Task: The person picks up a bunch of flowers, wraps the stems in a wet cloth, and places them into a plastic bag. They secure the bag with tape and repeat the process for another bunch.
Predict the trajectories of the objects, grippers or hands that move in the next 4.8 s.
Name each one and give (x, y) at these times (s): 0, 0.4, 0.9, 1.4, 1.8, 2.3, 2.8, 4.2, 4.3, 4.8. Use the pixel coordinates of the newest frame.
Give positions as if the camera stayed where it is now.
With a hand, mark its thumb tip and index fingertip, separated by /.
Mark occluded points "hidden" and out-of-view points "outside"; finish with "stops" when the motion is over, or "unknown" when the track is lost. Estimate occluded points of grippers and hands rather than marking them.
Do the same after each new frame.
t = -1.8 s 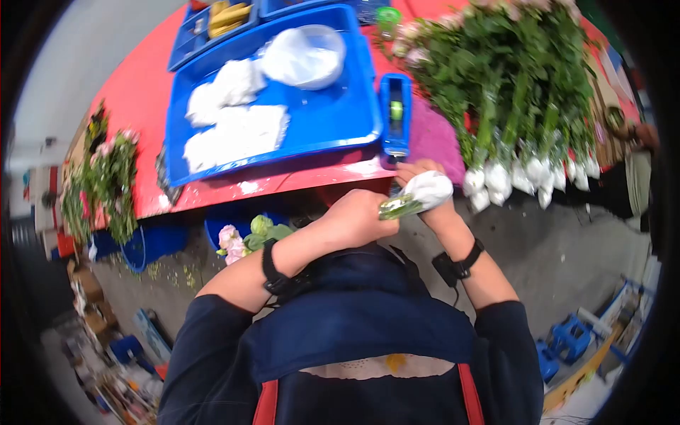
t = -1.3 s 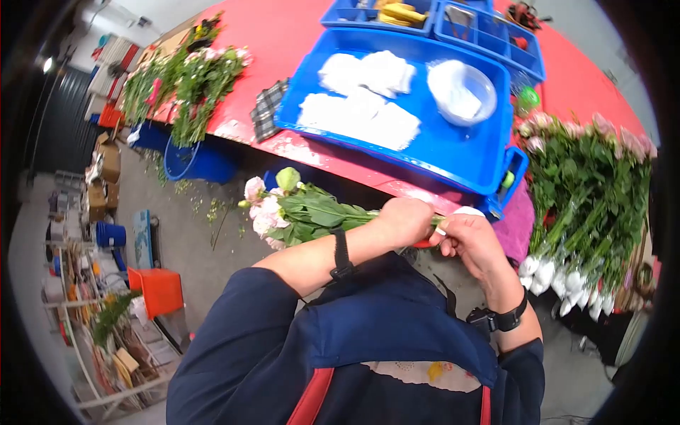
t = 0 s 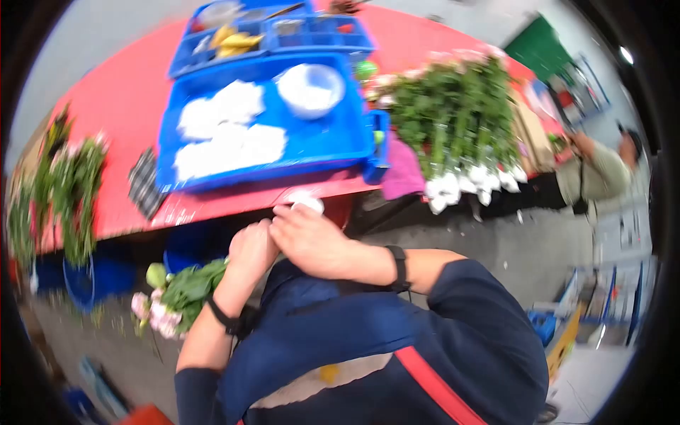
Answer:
bunch of pink flowers: (199, 289) (217, 225) (525, 104) (500, 127) (506, 121) hidden hidden hidden hidden hidden
plaid cloth: (144, 183) (144, 183) (144, 183) (144, 183) (144, 183) (142, 182) (224, 202) (146, 188) (150, 188) (151, 192)
bunch of pink flowers with narrow leaves: hidden hidden hidden hidden hidden hidden hidden (58, 211) (58, 211) (58, 197)
left hand: (276, 236)/(268, 234) (338, 246)/(358, 215) (298, 257)/(301, 239) (305, 252)/(298, 238) (210, 240)/(205, 232) (154, 191)/(144, 183) (238, 206)/(229, 206) (148, 205)/(138, 190) (142, 206)/(136, 193) (72, 214)/(70, 215)
right hand: (285, 244)/(277, 229) (345, 242)/(351, 236) (523, 180)/(524, 180) (507, 166)/(509, 177) (497, 175)/(503, 174) (438, 212)/(441, 197) (348, 230)/(343, 214) (262, 256)/(257, 245) (233, 266)/(228, 255) (174, 280)/(172, 268)

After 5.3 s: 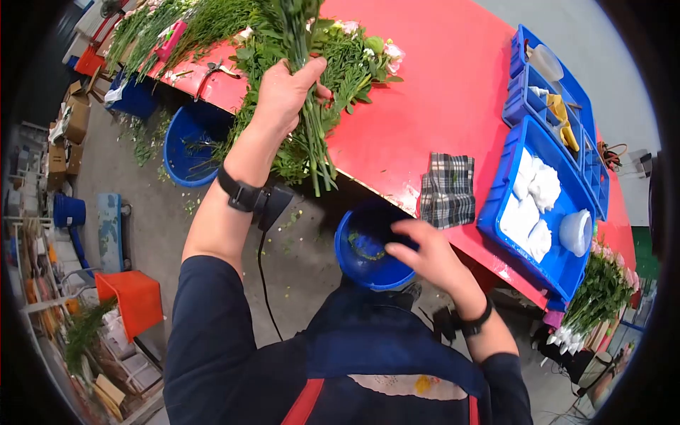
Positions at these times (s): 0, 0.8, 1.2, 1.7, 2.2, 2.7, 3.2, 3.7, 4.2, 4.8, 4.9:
bunch of pink flowers with narrow leaves: (299, 53) (295, 254) (458, 332) (524, 345) (532, 315) (538, 301) (539, 297) (540, 293) (547, 279) (548, 277) (554, 275)
left hand: (323, 58)/(319, 66) (384, 342)/(405, 322) (463, 305)/(460, 300) (508, 306)/(503, 307) (518, 277)/(512, 278) (527, 267)/(519, 270) unknown
right hand: (392, 251)/(398, 227) (387, 312)/(380, 306) (512, 269)/(498, 267) (571, 267)/(571, 265) (544, 238)/(542, 231) (526, 228)/(524, 226) (534, 229)/(533, 226) (542, 219)/(539, 221) (537, 220)/(533, 215) (534, 201)/(532, 203) (540, 200)/(537, 201)

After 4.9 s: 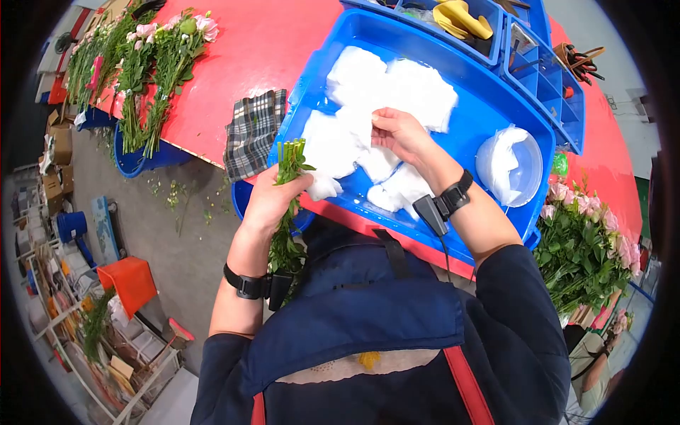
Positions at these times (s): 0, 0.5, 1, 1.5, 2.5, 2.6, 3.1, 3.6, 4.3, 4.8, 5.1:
bunch of pink flowers with narrow leaves: (286, 242) (296, 236) (295, 240) (299, 240) (306, 240) (305, 241) (308, 241) (304, 243) (294, 250) (310, 252) (328, 247)
white wet cloth: (351, 149) (358, 154) (347, 174) (352, 177) (357, 187) (359, 185) (365, 179) (352, 182) (374, 159) (356, 164) (377, 164)
left hand: (310, 178)/(309, 176) (333, 163)/(331, 157) (333, 180)/(332, 174) (335, 176)/(332, 171) (340, 175)/(338, 170) (340, 171)/(339, 170) (344, 183)/(342, 176) (321, 190)/(320, 175) (343, 181)/(337, 182) (364, 193)/(361, 190) (354, 165)/(370, 184)
right hand: (371, 117)/(368, 118) (369, 132)/(368, 124) (354, 154)/(353, 153) (367, 158)/(365, 155) (372, 164)/(367, 166) (378, 161)/(372, 165) (385, 143)/(379, 156) (380, 149)/(384, 137) (386, 149)/(387, 141) (373, 169)/(371, 140) (370, 177)/(365, 134)

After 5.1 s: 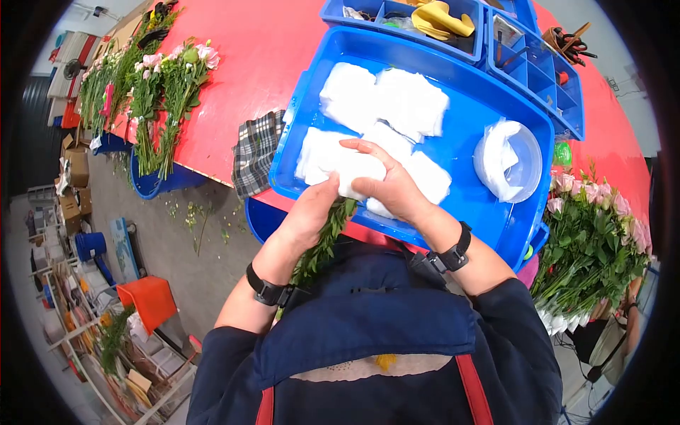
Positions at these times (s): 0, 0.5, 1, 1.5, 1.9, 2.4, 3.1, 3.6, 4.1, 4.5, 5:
bunch of pink flowers with narrow leaves: (319, 251) (339, 241) (353, 241) (344, 247) (346, 255) (354, 261) (325, 266) (293, 281) (265, 254) (267, 256) (261, 294)
white wet cloth: (359, 170) (384, 158) (401, 159) (384, 175) (387, 180) (396, 184) (361, 185) (337, 200) (294, 168) (294, 177) (291, 232)
clear plastic bag: hidden hidden hidden (508, 161) (511, 166) (512, 173) (527, 169) (473, 180) (418, 201) (421, 201) (334, 241)
left hand: (337, 173)/(356, 190) (350, 166)/(368, 182) (369, 185)/(378, 195) (375, 189)/(380, 187) (377, 197)/(384, 202) (385, 203)/(391, 205) (358, 205)/(365, 209) (329, 224)/(338, 223) (288, 188)/(298, 182) (288, 203)/(297, 193) (281, 254)/(296, 242)
right hand: (351, 182)/(345, 144) (356, 173)/(352, 162) (374, 172)/(364, 169) (504, 182)/(508, 182) (511, 181)/(513, 185) (518, 182)/(519, 187) (542, 166)/(543, 170) (473, 171)/(475, 166) (435, 182)/(438, 182) (438, 206)/(445, 207) (341, 240)/(349, 240)

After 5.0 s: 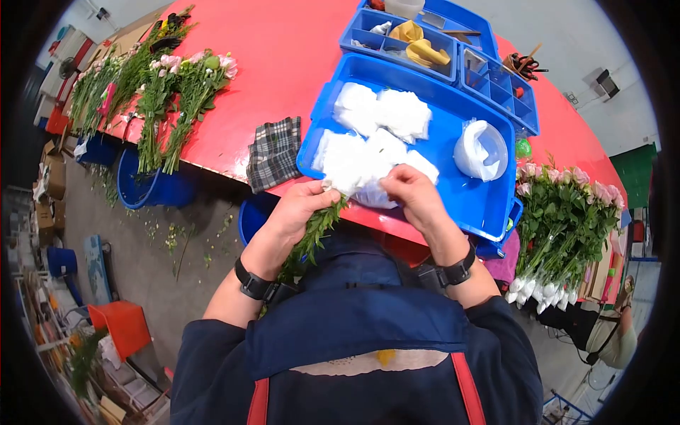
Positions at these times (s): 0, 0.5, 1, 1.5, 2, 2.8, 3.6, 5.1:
bunch of pink flowers with narrow leaves: (309, 239) (267, 248) (281, 246) (322, 256) (407, 274) (480, 298) (434, 282) (435, 257)
white wet cloth: (345, 173) (337, 171) (341, 150) (394, 171) (470, 228) (525, 286) (503, 256) hidden
clear plastic bag: (375, 186) (336, 180) (334, 170) (379, 198) (465, 232) (523, 287) (499, 257) hidden
left hand: (337, 191)/(346, 185) (325, 196)/(314, 184) (311, 172)/(322, 173) (369, 218)/(372, 211) (461, 253)/(454, 244) (506, 299)/(499, 299) (482, 268)/(475, 263) (482, 290)/(484, 281)
right hand: (382, 182)/(387, 183) (324, 228)/(324, 222) (287, 233)/(288, 213) (372, 262)/(369, 235) (434, 265)/(433, 266) (508, 293)/(509, 286) (495, 299)/(492, 303) (482, 305)/(486, 298)

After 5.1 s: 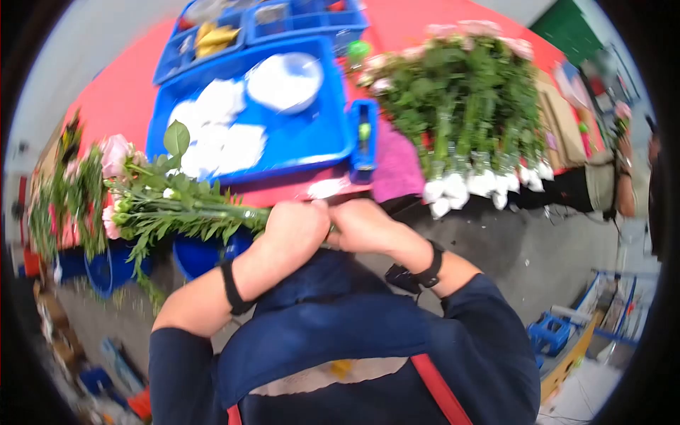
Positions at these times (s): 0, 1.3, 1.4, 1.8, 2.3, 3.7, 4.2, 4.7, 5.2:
bunch of pink flowers with narrow leaves: (202, 212) (483, 107) (470, 99) hidden hidden hidden hidden hidden hidden
bunch of pink flowers: (95, 187) (95, 187) (95, 187) (91, 183) (95, 175) (124, 254) (134, 233) (121, 233) (129, 230)
left hand: (314, 220)/(313, 209) (149, 259)/(148, 257) (125, 253)/(125, 252) (97, 214)/(93, 211) (101, 189)/(102, 188) (143, 233)/(142, 233) (150, 198)/(151, 198) (136, 200)/(135, 207) (149, 195)/(151, 196)
right hand: (330, 238)/(336, 227) (494, 137)/(515, 140) (479, 127)/(495, 121) (224, 150)/(215, 125) (140, 184)/(134, 167) (169, 166)/(177, 162) (195, 139)/(196, 138) (198, 148)/(202, 142) (246, 133)/(251, 133)

